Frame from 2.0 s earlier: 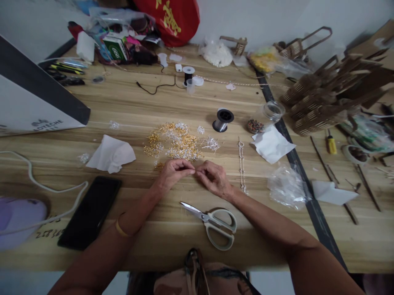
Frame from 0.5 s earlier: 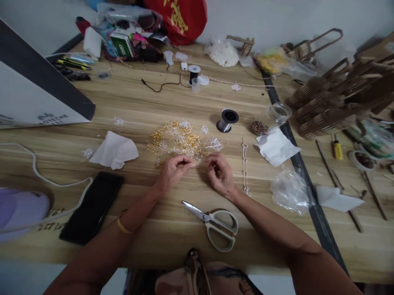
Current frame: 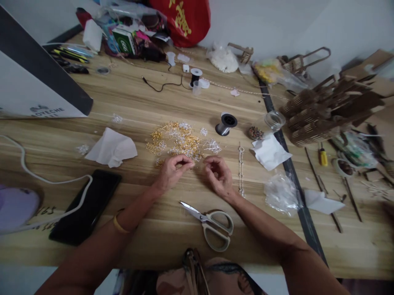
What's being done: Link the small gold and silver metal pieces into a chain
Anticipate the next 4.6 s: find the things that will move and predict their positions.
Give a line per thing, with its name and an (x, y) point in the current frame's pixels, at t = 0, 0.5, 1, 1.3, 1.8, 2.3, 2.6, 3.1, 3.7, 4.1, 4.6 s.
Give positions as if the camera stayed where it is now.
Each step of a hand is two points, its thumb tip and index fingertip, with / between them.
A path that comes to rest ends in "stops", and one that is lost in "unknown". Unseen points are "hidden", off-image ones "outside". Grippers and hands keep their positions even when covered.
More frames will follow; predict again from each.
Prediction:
small partly assembled metal chain: (196, 165) (196, 166) (185, 160) (183, 156) (192, 164) (194, 164) (194, 164) (196, 163) (196, 166) stops
left hand: (194, 165)/(193, 166) (195, 166)/(194, 168) (185, 156)/(187, 156) (183, 152)/(183, 153) (193, 163)/(194, 164) (193, 165)/(194, 165) (193, 165)/(194, 165) (196, 165)/(197, 164) (198, 166)/(196, 171) stops
right hand: (206, 169)/(205, 163) (201, 171)/(197, 170) (236, 159)/(233, 160) (217, 155)/(215, 154) (219, 156)/(216, 155) (217, 156)/(215, 156) (217, 155)/(215, 157) (202, 163)/(200, 164) (199, 170)/(196, 168) stops

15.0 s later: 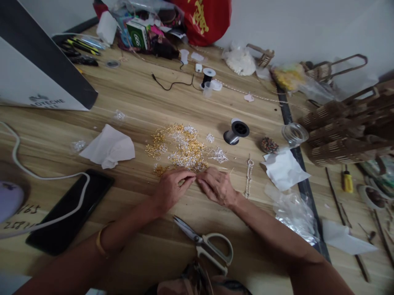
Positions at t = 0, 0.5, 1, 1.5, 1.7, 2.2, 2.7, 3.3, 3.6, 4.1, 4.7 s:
small partly assembled metal chain: (196, 175) (196, 175) (197, 175) (197, 176) (197, 177) (197, 177) (198, 179) (196, 177) (195, 175) (197, 176) (204, 165)
left hand: (194, 178)/(197, 178) (194, 178)/(197, 177) (194, 177)/(199, 177) (195, 178)/(198, 178) (194, 177)/(197, 179) (195, 178)/(197, 181) (195, 178)/(195, 182) (194, 177)/(194, 181) (192, 177)/(194, 181) (194, 178)/(195, 181) (189, 161)/(190, 163)
right hand: (200, 182)/(197, 180) (199, 182)/(196, 179) (199, 181)/(197, 179) (199, 182)/(197, 179) (199, 182)/(197, 179) (198, 183)/(196, 179) (199, 184)/(201, 183) (200, 183)/(196, 178) (200, 182)/(196, 178) (202, 181)/(197, 178) (213, 168)/(210, 169)

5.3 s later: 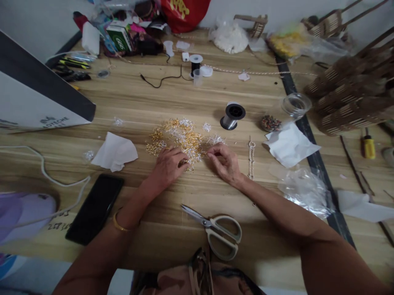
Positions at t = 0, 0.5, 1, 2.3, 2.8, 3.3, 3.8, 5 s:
small partly assembled metal chain: (205, 154) (210, 147) stops
left hand: (189, 163)/(188, 163) (198, 158)/(201, 157) (202, 153)/(202, 155) (195, 152)/(195, 155) (194, 150)/(197, 149) (195, 148)/(200, 149) (192, 151)/(199, 154) (205, 151)/(204, 152)

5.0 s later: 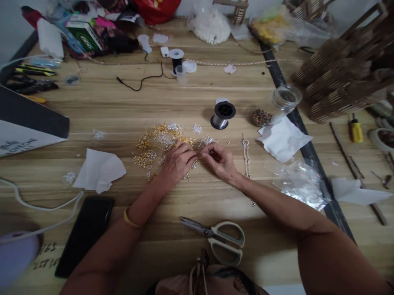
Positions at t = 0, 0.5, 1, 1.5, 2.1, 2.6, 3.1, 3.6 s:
small partly assembled metal chain: (200, 154) (199, 154) (201, 154) (202, 150) (203, 151) (201, 154) (205, 156) (219, 151)
left hand: (198, 157)/(197, 158) (199, 157)/(198, 159) (197, 159)/(195, 160) (193, 159)/(192, 161) (186, 181)/(193, 173) (187, 195)/(192, 194) (196, 189)/(199, 191) (239, 212)/(249, 210)
right hand: (202, 155)/(203, 156) (202, 155)/(203, 156) (202, 154)/(204, 156) (204, 152)/(205, 154) (203, 151)/(206, 153) (202, 156)/(205, 158) (199, 144)/(202, 145) (215, 122)/(218, 126)

